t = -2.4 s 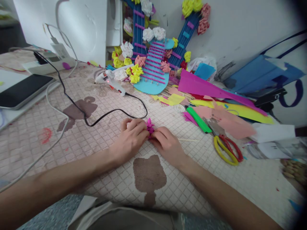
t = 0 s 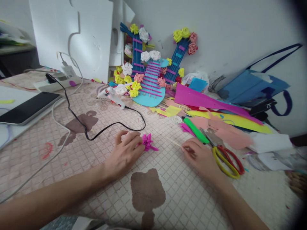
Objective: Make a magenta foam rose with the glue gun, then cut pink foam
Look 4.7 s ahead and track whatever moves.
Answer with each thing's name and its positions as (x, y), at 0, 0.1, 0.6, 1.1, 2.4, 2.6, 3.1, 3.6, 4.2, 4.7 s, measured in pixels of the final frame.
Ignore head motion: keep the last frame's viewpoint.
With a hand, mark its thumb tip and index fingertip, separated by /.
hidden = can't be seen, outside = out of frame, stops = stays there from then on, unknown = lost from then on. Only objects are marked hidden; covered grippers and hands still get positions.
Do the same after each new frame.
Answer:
magenta foam flower: (147, 142) (147, 143) (146, 144) (146, 142) (140, 146) stops
white hot glue gun: (111, 96) (111, 96) (110, 96) (131, 85) (162, 155) (160, 157) (158, 157) (160, 158) (160, 158) (164, 161)
thin wooden skewer: (179, 146) (180, 133) hidden hidden (178, 131) stops
left hand: (142, 148)/(143, 150) (141, 149)/(143, 151) (142, 149)/(143, 152) (141, 148)/(141, 151) (133, 154)/(137, 154) (133, 154)/(137, 154) (133, 153)/(136, 155) (134, 152)/(137, 155) (139, 154)/(139, 154) (139, 150)/(137, 151)
right hand: (183, 148)/(181, 149) (185, 138)/(183, 140) (127, 108)/(129, 103) (131, 98)/(134, 97) (165, 165)/(174, 166) (164, 165)/(171, 168) (163, 164)/(170, 167) (164, 165)/(171, 167) (166, 164)/(171, 167) (171, 166)/(169, 165)

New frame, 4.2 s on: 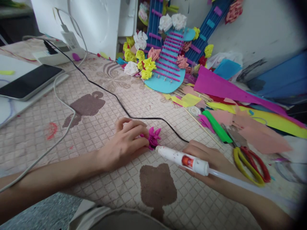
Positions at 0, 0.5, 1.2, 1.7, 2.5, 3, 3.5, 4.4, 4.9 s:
white hot glue gun: (183, 160) (190, 165) (189, 165) (190, 163) (186, 161) (193, 159) (199, 104) (150, 75) hidden
left hand: (151, 147)/(150, 147) (151, 143)/(149, 143) (153, 142)/(155, 129) (153, 141)/(157, 129) (152, 139)/(156, 127) (150, 139)/(154, 127) (147, 142)/(151, 130) (149, 146)/(153, 132) (149, 146)/(152, 131)
right hand: (183, 163)/(187, 166) (190, 167)/(185, 163) (191, 168)/(185, 165) (193, 167)/(187, 162) (191, 161)/(184, 158) (192, 161)/(188, 158) (189, 114)/(188, 113) (146, 82)/(148, 84) outside

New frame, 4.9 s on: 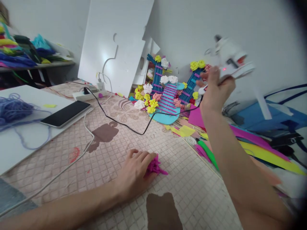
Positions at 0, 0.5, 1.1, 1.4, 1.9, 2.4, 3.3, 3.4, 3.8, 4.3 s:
white hot glue gun: (232, 59) (134, 127) (136, 121) (136, 122) (134, 123) (134, 123) (134, 123) (134, 123) (136, 121) (141, 118)
left hand: (155, 173)/(158, 158) (155, 173)/(158, 159) (155, 174)/(158, 159) (156, 174)/(158, 159) (156, 173)/(159, 159) (155, 173)/(158, 158) (156, 176)/(158, 159) (157, 176)/(158, 159) (139, 145)/(140, 142) (126, 125)/(124, 123)
right hand: (212, 69)/(206, 72) (134, 137)/(133, 135) (135, 128)/(136, 127) (136, 130)/(137, 127) (135, 131)/(136, 128) (137, 131)/(139, 128) (139, 131)/(140, 130) (138, 131)/(140, 130) (140, 130)/(140, 126) (143, 128)/(142, 123)

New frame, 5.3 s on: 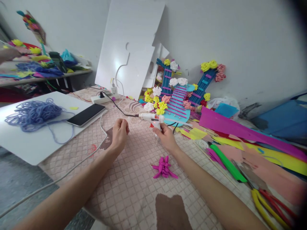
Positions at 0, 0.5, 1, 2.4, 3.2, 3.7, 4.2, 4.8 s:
white hot glue gun: (152, 118) (156, 123) (165, 122) (164, 124) (163, 125) (163, 125) (162, 125) (153, 130)
left hand: (127, 121)/(127, 126) (129, 108)/(129, 110) (137, 124)/(138, 122) unknown
right hand: (154, 128)/(154, 127) (159, 132)/(158, 127) (166, 131)/(165, 128) (165, 133)/(165, 130) (165, 134)/(165, 130) (165, 134)/(164, 131) (164, 134)/(164, 130) (158, 138)/(159, 132)

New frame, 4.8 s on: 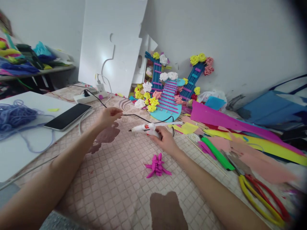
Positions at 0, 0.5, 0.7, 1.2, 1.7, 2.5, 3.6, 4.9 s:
white hot glue gun: (145, 128) (145, 129) (145, 128) (152, 131) (154, 128) (152, 128) (149, 129) (141, 127)
left hand: (124, 115)/(124, 114) (121, 113)/(122, 112) (123, 112)/(123, 110) (153, 126)/(154, 121) (153, 131)/(153, 124) (152, 127)/(152, 121) (144, 120)/(144, 114) (128, 111)/(128, 108)
right hand: (150, 136)/(151, 130) (152, 137)/(153, 129) (151, 137)/(152, 130) (152, 135)/(153, 130) (167, 123)/(163, 125) (204, 134)/(199, 138) (156, 138)/(155, 131) (150, 135)/(150, 130)

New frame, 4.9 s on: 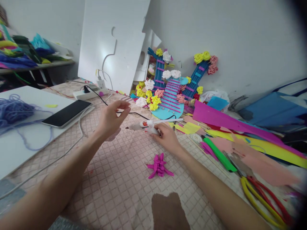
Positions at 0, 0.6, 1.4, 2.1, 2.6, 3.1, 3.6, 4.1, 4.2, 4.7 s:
white hot glue gun: (142, 126) (143, 129) (144, 129) (143, 129) (143, 129) (142, 125) (141, 127) (148, 119) (156, 113) (155, 116)
left hand: (130, 109)/(130, 107) (135, 122)/(138, 124) (126, 112)/(129, 117) (118, 106)/(117, 115) (117, 109)/(117, 107) (120, 108)/(119, 104) (121, 108)/(122, 105) (121, 106)/(121, 105) (125, 107)/(126, 112) (142, 118)/(140, 122)
right hand: (152, 134)/(152, 129) (152, 137)/(152, 130) (153, 137)/(152, 130) (153, 137)/(152, 130) (153, 137)/(152, 131) (152, 135)/(151, 127) (153, 136)/(152, 128) (154, 129)/(154, 127) (158, 126)/(159, 125) (157, 128)/(159, 128)

